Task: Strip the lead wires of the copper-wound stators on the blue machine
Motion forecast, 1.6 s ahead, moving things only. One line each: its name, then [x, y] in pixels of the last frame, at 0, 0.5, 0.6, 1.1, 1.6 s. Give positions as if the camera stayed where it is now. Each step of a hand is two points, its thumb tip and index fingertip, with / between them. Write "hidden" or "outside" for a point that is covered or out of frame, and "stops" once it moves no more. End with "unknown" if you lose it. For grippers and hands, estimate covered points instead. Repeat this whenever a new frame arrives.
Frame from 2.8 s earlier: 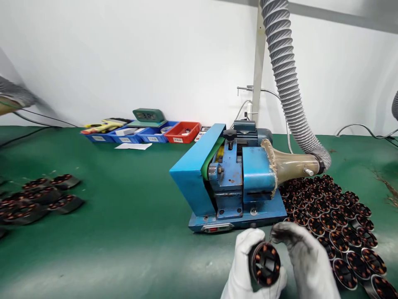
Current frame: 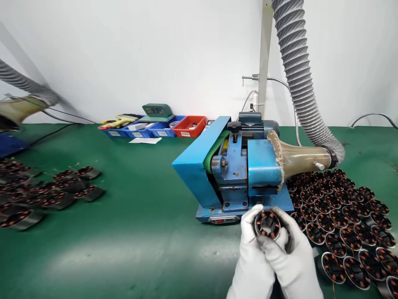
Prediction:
copper-wound stator: [267, 226] [263, 200] [263, 200] [262, 244] [261, 268]
left hand: [274, 229]/[256, 212] [271, 200]/[258, 195] [271, 200]/[258, 195] [263, 237]/[258, 227] [278, 263]/[260, 238]
right hand: [258, 236]/[269, 212] [258, 201]/[262, 194] [258, 200]/[262, 194] unknown

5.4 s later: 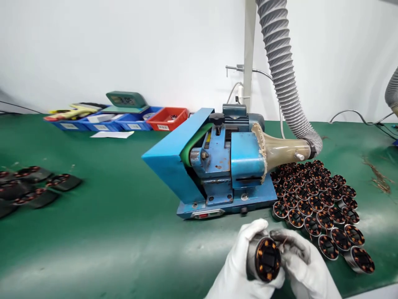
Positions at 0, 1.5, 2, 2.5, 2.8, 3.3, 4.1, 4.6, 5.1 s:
copper-wound stator: [265, 259] [251, 223] [254, 238] [258, 256] [256, 264] [265, 263] [247, 197] [250, 193] [259, 254]
right hand: [282, 253]/[274, 235] [241, 227]/[248, 206] [285, 227]/[279, 228] [271, 262]/[265, 256] [291, 242]/[283, 217] [275, 232]/[271, 221] [242, 201]/[249, 188] [245, 199]/[250, 189] [267, 238]/[269, 234]

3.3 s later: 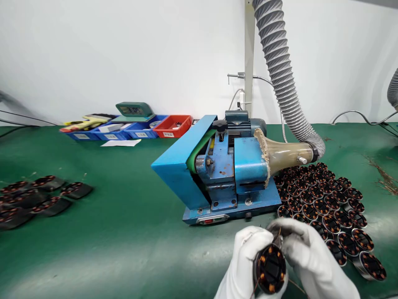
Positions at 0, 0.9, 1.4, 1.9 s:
copper-wound stator: [271, 268] [251, 201] [254, 197] [265, 258]
left hand: [272, 272]/[273, 240] [257, 200]/[244, 194] unknown
right hand: [280, 237]/[276, 225] [246, 205]/[253, 192] [249, 203]/[254, 193] [272, 242]/[274, 238]

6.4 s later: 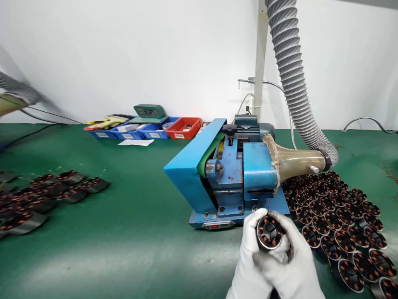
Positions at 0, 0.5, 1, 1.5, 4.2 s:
copper-wound stator: [270, 232] [264, 208] [270, 252] [275, 281] [263, 233]
left hand: [280, 240]/[263, 214] [256, 205]/[260, 200] [280, 282]/[271, 235] [280, 280]/[275, 246] unknown
right hand: [261, 245]/[267, 219] [256, 207]/[259, 198] [267, 279]/[275, 234] [313, 234]/[303, 228] [258, 244]/[264, 218]

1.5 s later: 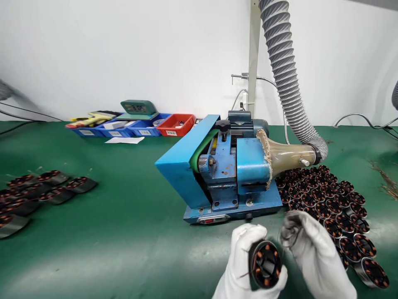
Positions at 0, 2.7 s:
copper-wound stator: [265, 264] [255, 223]
right hand: [300, 220]/[291, 216] [250, 233]/[256, 209]

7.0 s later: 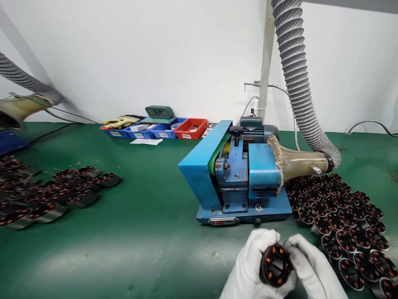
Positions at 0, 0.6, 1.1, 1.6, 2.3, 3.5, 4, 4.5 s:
copper-wound stator: [275, 265] [274, 267] [272, 266] [281, 274] [270, 230] [268, 251] [273, 267] [278, 274]
left hand: [284, 273]/[279, 241] [273, 229]/[280, 254] [271, 246]/[277, 249] [283, 276]/[281, 239] [279, 234]/[261, 213] [278, 265]/[264, 229] [289, 287]/[276, 249] [279, 267]/[268, 247]
right hand: [288, 248]/[288, 268] [313, 263]/[304, 271] [316, 247]/[305, 248] [309, 238]/[301, 234] [261, 241]/[270, 214] unknown

